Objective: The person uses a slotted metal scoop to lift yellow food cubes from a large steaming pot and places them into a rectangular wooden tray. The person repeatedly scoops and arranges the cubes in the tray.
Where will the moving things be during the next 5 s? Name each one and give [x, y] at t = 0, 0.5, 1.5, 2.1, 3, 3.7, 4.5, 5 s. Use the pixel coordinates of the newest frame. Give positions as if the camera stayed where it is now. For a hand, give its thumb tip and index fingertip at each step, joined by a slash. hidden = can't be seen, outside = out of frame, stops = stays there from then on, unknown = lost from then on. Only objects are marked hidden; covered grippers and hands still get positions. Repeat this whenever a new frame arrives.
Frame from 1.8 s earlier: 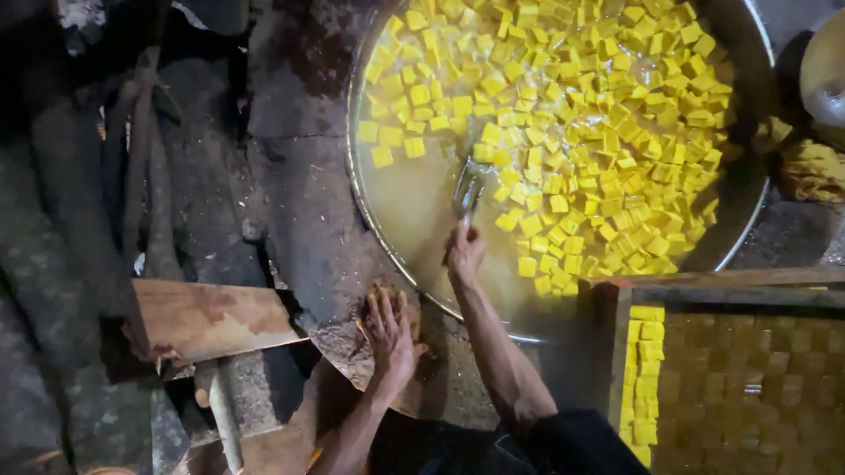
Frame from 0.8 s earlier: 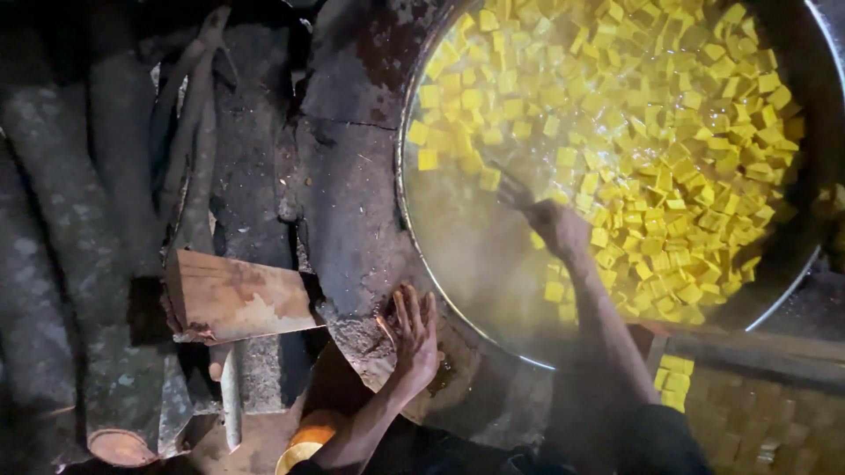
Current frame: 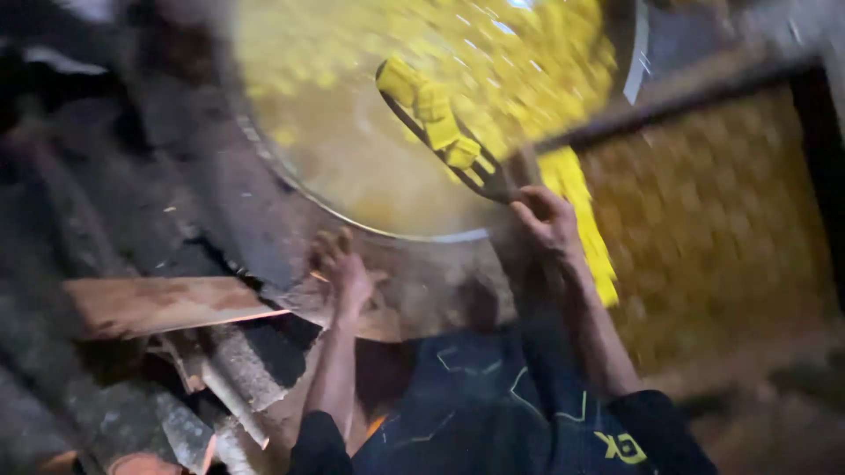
slotted metal scoop: [462, 152] [675, 414] outside [726, 449] [354, 197] [315, 162] [293, 77] [366, 141]
scoopful of yellow cubes: [428, 113] [668, 358] [622, 381] hidden hidden hidden hidden hidden
scoopful of yellow cubes: hidden hidden hidden hidden hidden [270, 131] [258, 41] [352, 121]
left hand: [387, 275]/[341, 229] [415, 263]/[395, 235] [610, 355]/[629, 341] [621, 396]/[631, 381] [343, 303]/[310, 272] [338, 301]/[303, 267] [355, 304]/[311, 269] [343, 295]/[306, 257]
right hand: [517, 210]/[519, 201] outside/[715, 472] outside outside [385, 221]/[398, 222] [344, 190]/[351, 189] [324, 109]/[334, 112] [380, 172]/[386, 178]

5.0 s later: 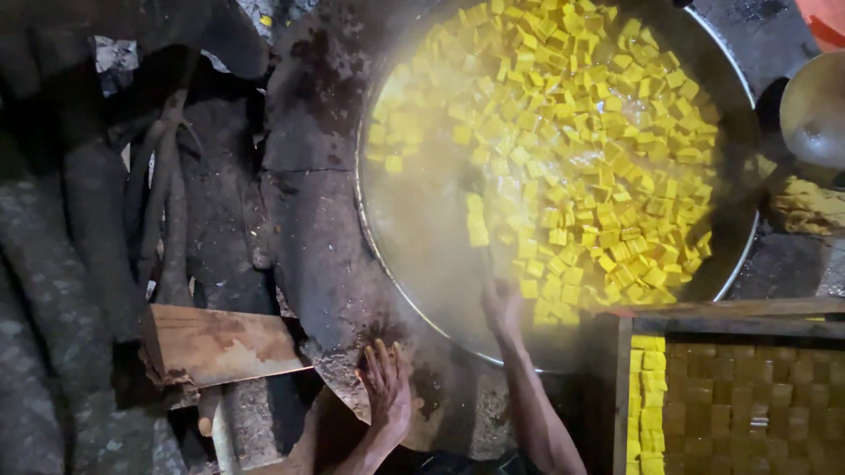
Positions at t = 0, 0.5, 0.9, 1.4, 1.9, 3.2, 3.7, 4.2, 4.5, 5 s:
slotted metal scoop: [482, 244] [520, 196] [732, 372] [719, 441] [723, 461] [498, 229] [473, 224] [426, 192] [443, 220] [423, 190]
scoopful of yellow cubes: [477, 220] [530, 153] [752, 326] [698, 394] [679, 378] hidden hidden hidden hidden hidden
scoopful of yellow cubes: hidden hidden hidden hidden hidden hidden [468, 201] [425, 171] [438, 198] [415, 175]
left hand: [411, 393]/[393, 344] [391, 390]/[387, 348] [443, 374]/[420, 335] [601, 389]/[604, 356] [673, 354]/[699, 352] [417, 384]/[388, 333] [416, 378]/[386, 327] stops
right hand: [486, 280]/[486, 285] [513, 251]/[512, 248] [712, 443]/[723, 439] outside outside [508, 262]/[511, 269] [492, 265]/[491, 271] [433, 222]/[432, 236] [456, 256]/[457, 258] [445, 223]/[448, 220]

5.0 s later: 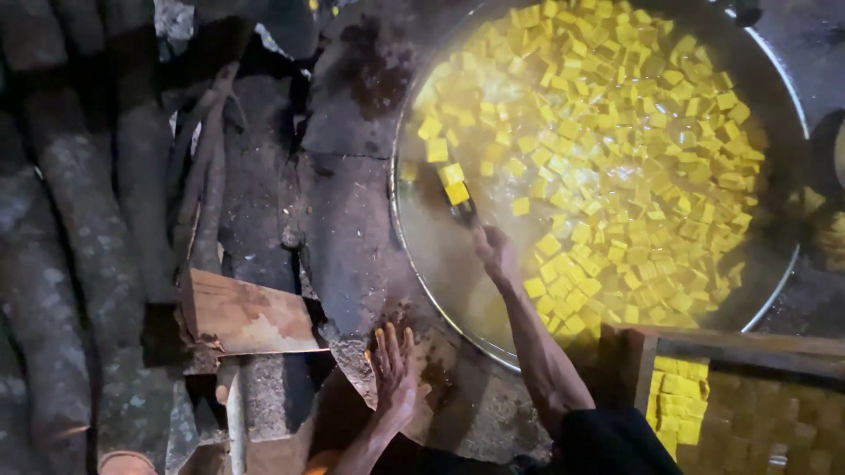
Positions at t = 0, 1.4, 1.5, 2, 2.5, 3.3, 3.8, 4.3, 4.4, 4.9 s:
slotted metal scoop: [459, 198] outside outside outside outside outside outside stops
scoopful of yellow cubes: [453, 182] outside [665, 468] hidden hidden hidden hidden hidden hidden hidden
left hand: [428, 385]/[407, 330] [675, 445]/[717, 450] [666, 438]/[698, 442] outside outside/[716, 465] [472, 385]/[459, 337] [475, 398]/[464, 341] stops
right hand: [478, 233]/[480, 231] outside outside outside outside outside outside stops

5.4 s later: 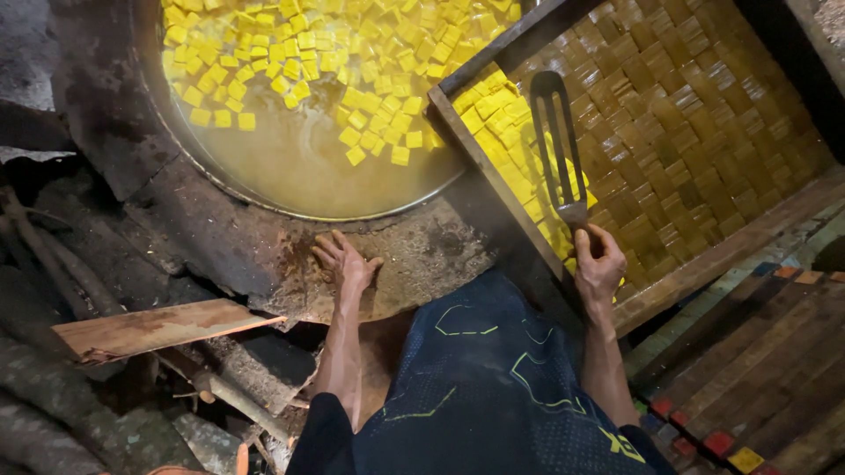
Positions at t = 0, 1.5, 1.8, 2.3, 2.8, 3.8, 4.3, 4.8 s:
slotted metal scoop: [561, 161] [517, 149] [519, 146] [479, 141] [335, 169] [307, 145] [325, 140] [311, 50]
scoopful of yellow cubes: hidden hidden hidden hidden hidden [279, 125] [314, 113] [286, 7]
left hand: [381, 261]/[331, 229] [387, 260]/[337, 229] [387, 259]/[337, 230] [381, 255]/[334, 229] [349, 257]/[293, 241] [339, 256]/[287, 241] stops
right hand: [580, 231]/[585, 225] [546, 215]/[554, 208] [545, 214]/[554, 206] [512, 213]/[521, 202] [382, 195]/[390, 192] [336, 165]/[342, 166] [337, 160]/[344, 171] [348, 105]/[352, 102]

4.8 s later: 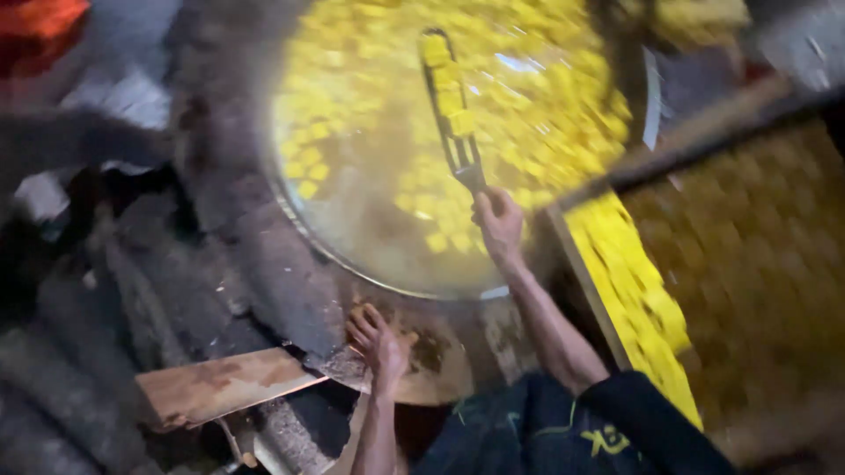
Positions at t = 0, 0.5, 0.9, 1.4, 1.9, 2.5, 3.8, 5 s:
slotted metal scoop: [458, 132] [738, 422] outside outside outside [570, 293] [416, 197] [422, 160]
scoopful of yellow cubes: [448, 86] [727, 369] [686, 432] [667, 418] [668, 395] hidden hidden hidden
scoopful of yellow cubes: hidden hidden hidden hidden hidden hidden [401, 167] [402, 132]
left hand: [416, 336]/[367, 306] [457, 315]/[434, 285] [598, 359]/[600, 329] [670, 454]/[702, 452] [684, 434]/[707, 432] [505, 350]/[501, 333] [402, 338]/[357, 313] [408, 336]/[362, 307]
right hand: [482, 197]/[482, 190] outside outside outside outside [598, 358]/[600, 349] [436, 230]/[441, 230] [467, 210]/[470, 206]

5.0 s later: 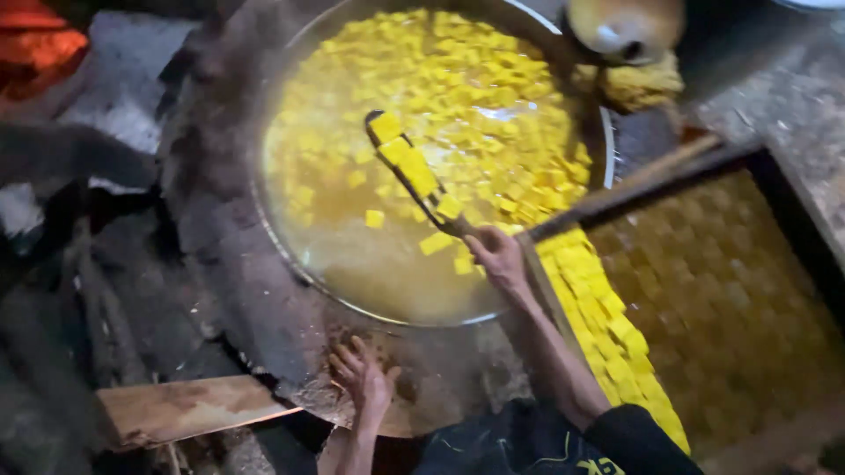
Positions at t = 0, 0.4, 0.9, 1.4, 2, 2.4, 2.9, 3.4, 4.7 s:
slotted metal scoop: [428, 191] [673, 316] [670, 312] [725, 344] [679, 358] [552, 285] [393, 246] [388, 207] [377, 212]
scoopful of yellow cubes: [411, 164] [664, 276] [642, 288] [636, 286] [628, 301] hidden hidden hidden hidden
left hand: [399, 369]/[353, 337] [404, 362]/[362, 330] [519, 333]/[503, 307] [616, 284]/[636, 271] [595, 307]/[622, 291] [412, 341]/[378, 314] [393, 367]/[349, 328] [386, 365]/[345, 326] [385, 365]/[343, 326]
right hand: [469, 241]/[471, 239] [680, 369]/[693, 364] [681, 387]/[696, 368] [716, 427]/[729, 410] [690, 430]/[704, 412] [566, 363]/[563, 346] [404, 267]/[409, 280] [410, 249]/[414, 254] [387, 234]/[388, 241]

